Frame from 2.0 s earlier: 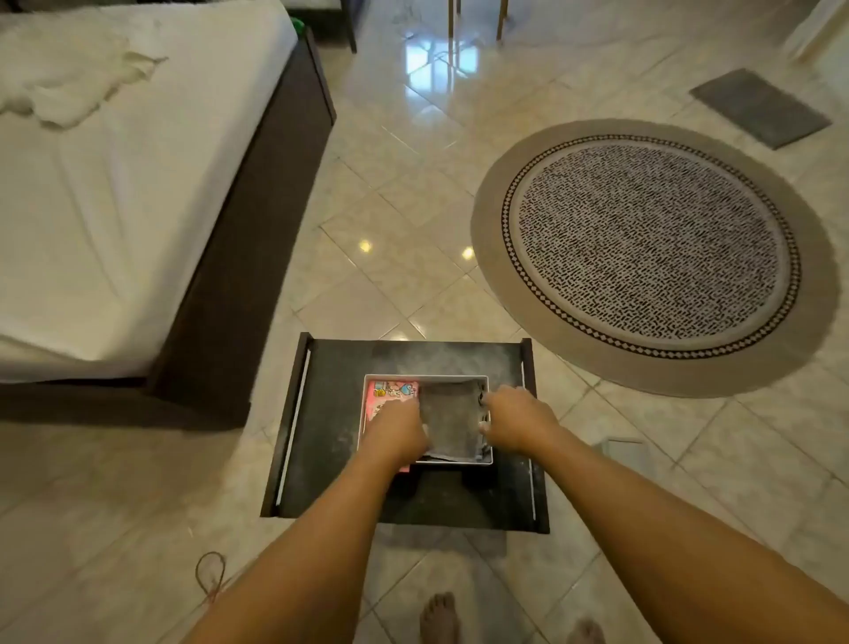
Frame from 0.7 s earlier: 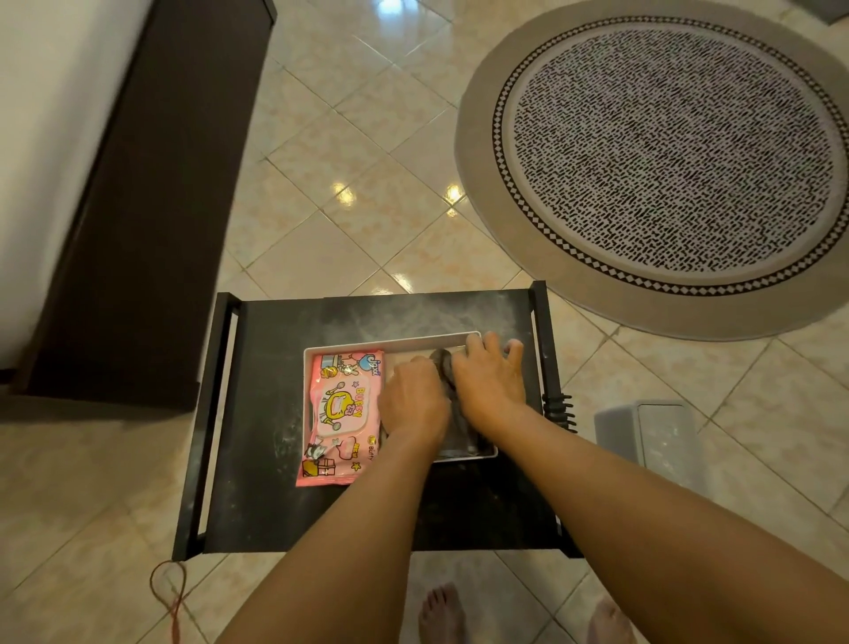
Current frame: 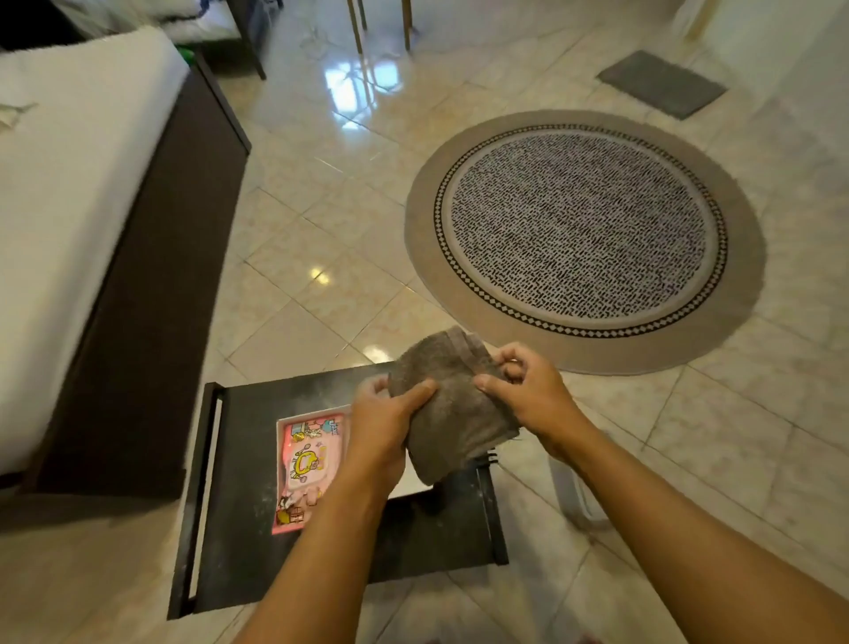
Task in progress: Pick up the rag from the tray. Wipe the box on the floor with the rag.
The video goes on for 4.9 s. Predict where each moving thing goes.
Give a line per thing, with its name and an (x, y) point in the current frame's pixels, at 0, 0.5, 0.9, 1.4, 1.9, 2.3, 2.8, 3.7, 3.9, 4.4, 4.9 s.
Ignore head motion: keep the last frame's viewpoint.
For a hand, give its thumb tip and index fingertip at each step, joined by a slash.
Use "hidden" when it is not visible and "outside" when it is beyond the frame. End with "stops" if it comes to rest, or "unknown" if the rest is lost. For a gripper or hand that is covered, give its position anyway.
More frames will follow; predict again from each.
folded gray rag: (451, 402) (634, 477) (613, 493) (589, 477) (589, 530) (586, 521) (583, 518) (577, 531) (580, 522) (568, 536) (573, 547)
small light gray lidded box: (581, 491) (581, 491) (581, 491) (581, 491) (587, 525) (589, 521) (587, 517) (582, 513) (578, 515) (575, 508) (575, 507)
left hand: (437, 382)/(411, 375) (611, 452)/(604, 433) (595, 473)/(597, 469) (588, 474)/(564, 451) (600, 529)/(587, 485) (609, 524)/(603, 484) (605, 518)/(601, 483) (605, 530)/(603, 496) (606, 521)/(602, 486) (587, 528)/(580, 494) (609, 549)/(600, 512)
right hand: (475, 376)/(485, 368) (673, 470)/(666, 455) (640, 492)/(640, 483) (625, 477)/(615, 447) (622, 539)/(617, 487) (618, 531)/(611, 477) (616, 525)/(607, 474) (613, 526)/(603, 474) stops

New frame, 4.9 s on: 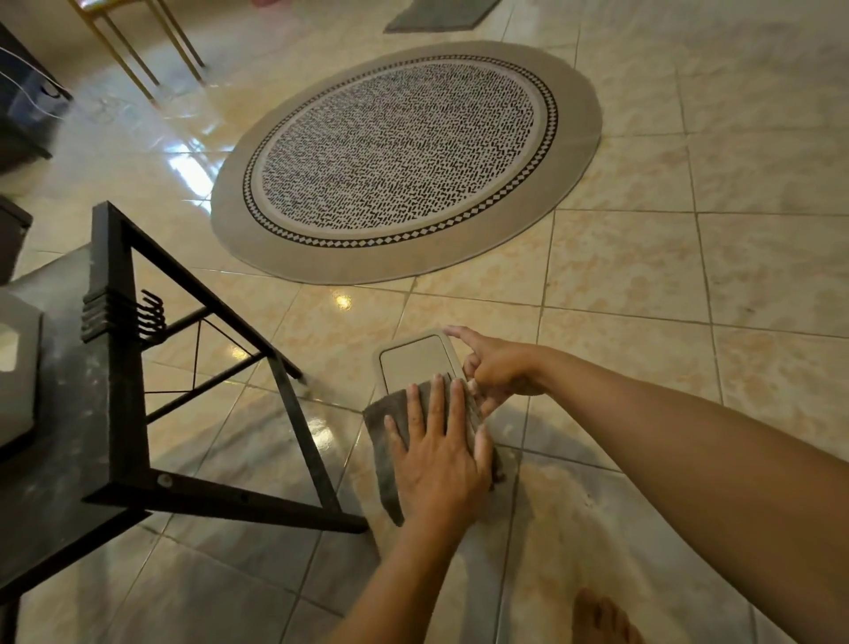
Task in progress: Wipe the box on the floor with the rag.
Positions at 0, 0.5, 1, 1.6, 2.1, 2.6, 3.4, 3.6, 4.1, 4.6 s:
folded gray rag: (427, 449) (417, 411) (419, 401) (417, 401) (402, 396) (405, 443) (379, 421) (391, 431) (385, 395) (369, 397)
small light gray lidded box: (430, 396) (424, 395) (425, 404) (421, 400) (410, 400) (406, 399) (395, 395) (398, 397) (398, 403) (383, 404)
left hand: (480, 424)/(450, 376) (445, 409)/(425, 364) (450, 379)/(439, 335) (445, 386)/(438, 341) (429, 369)/(416, 327) (436, 418)/(418, 371) (409, 396)/(382, 358) (428, 407)/(408, 364) (425, 371)/(418, 330) (395, 362)/(378, 325)
right hand: (477, 390)/(442, 327) (468, 394)/(436, 327) (463, 399)/(434, 330) (459, 398)/(430, 333) (445, 397)/(422, 330) (439, 396)/(420, 332) (435, 393)/(415, 327) (439, 395)/(417, 328) (438, 394)/(420, 326) (428, 395)/(403, 332)

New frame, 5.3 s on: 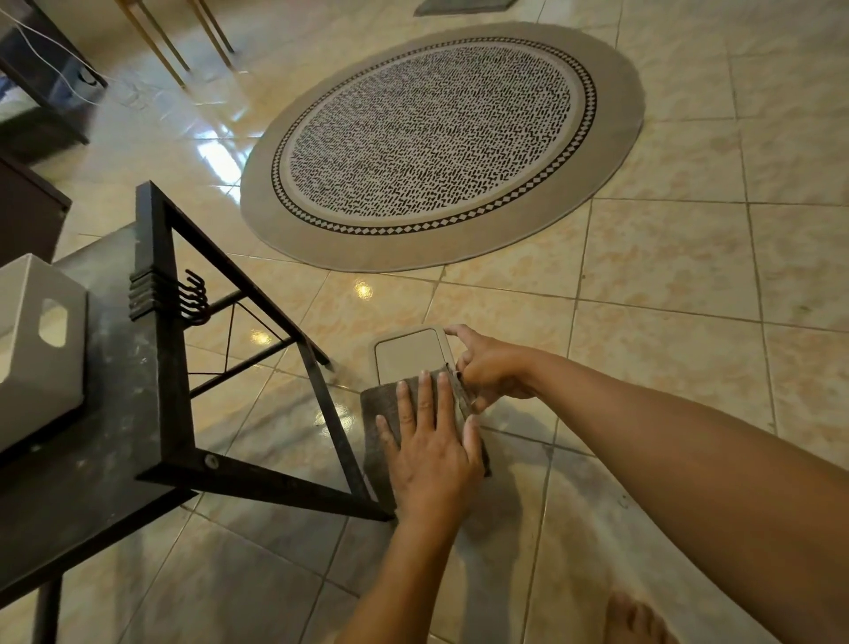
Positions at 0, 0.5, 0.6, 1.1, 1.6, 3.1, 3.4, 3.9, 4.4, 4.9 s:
folded gray rag: (422, 437) (407, 420) (407, 403) (412, 387) (415, 386) (417, 378) (417, 375) (418, 381) (418, 381) (407, 380)
left hand: (468, 415)/(434, 371) (435, 391)/(409, 352) (432, 374)/(409, 336) (455, 358)/(444, 318) (449, 360)/(432, 318) (454, 350)/(429, 310) (449, 347)/(425, 308) (455, 358)/(438, 318) (456, 361)/(448, 320) (439, 355)/(420, 315)
right hand: (469, 389)/(441, 327) (461, 387)/(440, 323) (463, 386)/(442, 323) (476, 386)/(448, 320) (480, 382)/(447, 321) (480, 378)/(453, 316) (479, 371)/(450, 312) (480, 375)/(447, 313) (479, 378)/(445, 313) (472, 375)/(444, 314)

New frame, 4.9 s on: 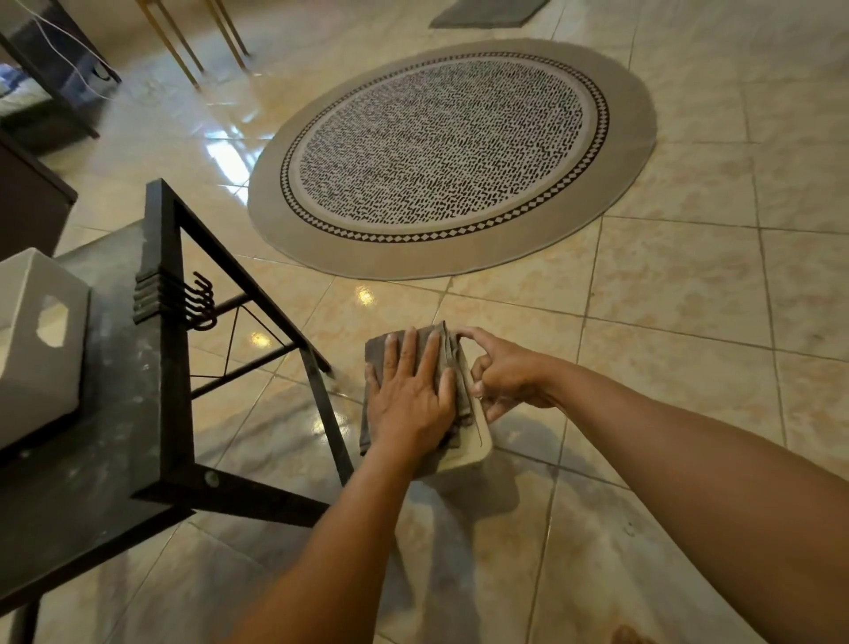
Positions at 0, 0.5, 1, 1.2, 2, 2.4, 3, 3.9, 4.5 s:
folded gray rag: (414, 394) (434, 440) (439, 443) (419, 410) (439, 400) (435, 405) (416, 398) (437, 417) (411, 397)
small light gray lidded box: (432, 402) (436, 400) (436, 398) (433, 403) (443, 400) (440, 402) (427, 407) (458, 381) (441, 385)
left hand: (448, 369)/(430, 328) (477, 419)/(449, 372) (488, 422)/(454, 373) (455, 386)/(426, 344) (461, 380)/(446, 334) (466, 382)/(451, 338) (440, 370)/(419, 330) (459, 409)/(469, 364) (435, 368)/(424, 329)
right hand: (481, 392)/(454, 328) (488, 390)/(455, 328) (488, 392)/(455, 329) (484, 391)/(452, 327) (469, 398)/(453, 329) (472, 401)/(454, 329) (468, 404)/(445, 329) (507, 333)/(484, 316) (510, 382)/(483, 327)

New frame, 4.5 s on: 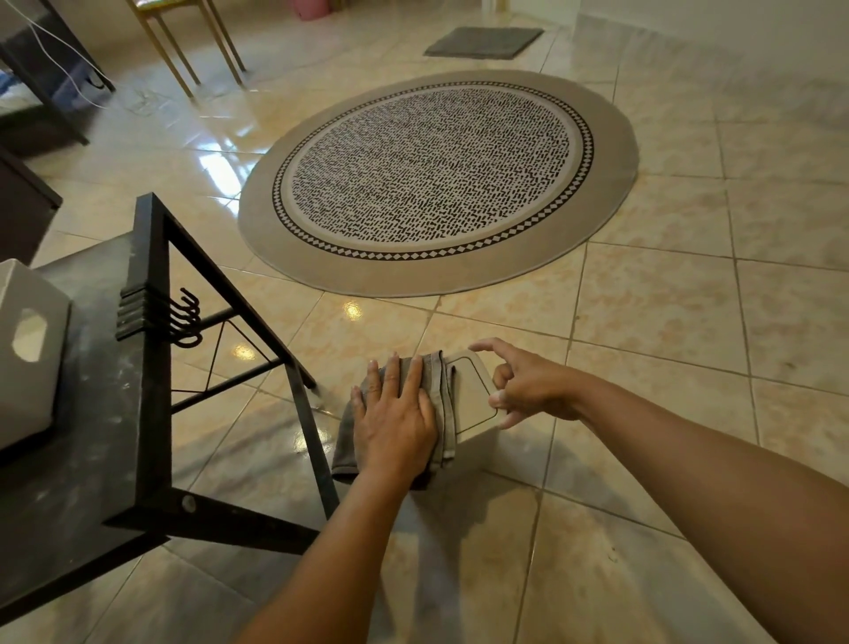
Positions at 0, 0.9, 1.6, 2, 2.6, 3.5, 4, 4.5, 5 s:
folded gray rag: (397, 418) (415, 411) (406, 412) (393, 431) (384, 410) (424, 425) (422, 418) (393, 422) (394, 423)
small light gray lidded box: (427, 406) (418, 411) (414, 412) (417, 409) (410, 406) (406, 416) (406, 415) (410, 409) (409, 407)
left hand: (422, 389)/(412, 349) (466, 398)/(471, 356) (451, 390)/(453, 347) (428, 403)/(409, 361) (416, 381)/(399, 343) (478, 407)/(446, 359) (455, 400)/(441, 361) (414, 407)/(390, 365) (428, 404)/(399, 364)
right hand: (497, 405)/(470, 348) (484, 401)/(454, 352) (480, 399)/(449, 349) (476, 399)/(451, 353) (472, 397)/(448, 349) (478, 389)/(446, 354) (475, 387)/(445, 355) (465, 384)/(445, 355) (465, 385)/(444, 355)

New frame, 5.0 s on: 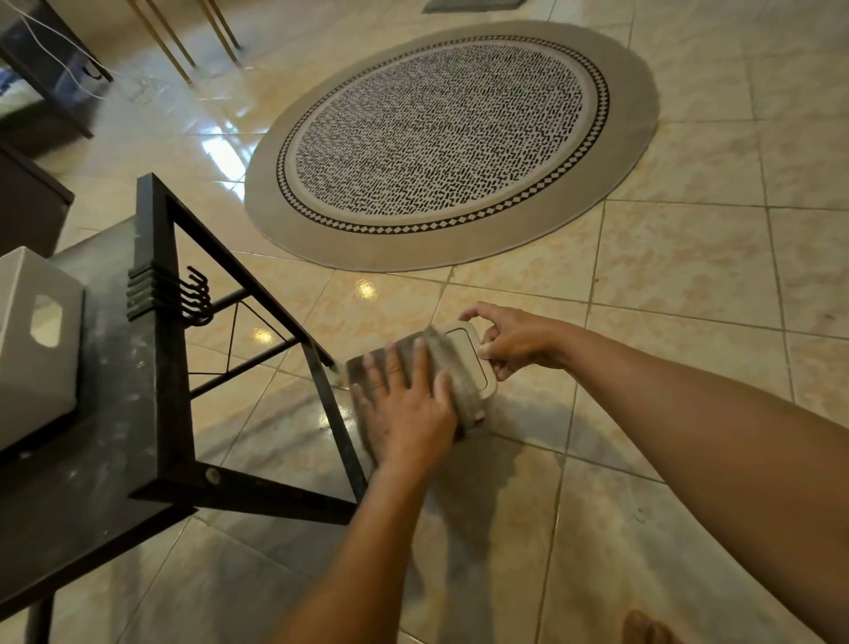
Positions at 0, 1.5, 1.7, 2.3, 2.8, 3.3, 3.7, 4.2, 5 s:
folded gray rag: (411, 394) (424, 383) (417, 381) (422, 379) (388, 392) (425, 407) (380, 408) (438, 396) (419, 388)
left hand: (445, 374)/(413, 335) (466, 361)/(464, 319) (462, 363)/(461, 322) (461, 353)/(451, 314) (407, 365)/(384, 332) (465, 382)/(445, 340) (408, 385)/(390, 345) (480, 374)/(444, 331) (461, 369)/(450, 326)
right hand: (481, 353)/(459, 324) (488, 368)/(455, 323) (490, 368)/(454, 325) (486, 368)/(457, 309) (482, 367)/(453, 321) (485, 370)/(450, 325) (474, 355)/(450, 322) (480, 355)/(450, 327) (482, 373)/(453, 321)

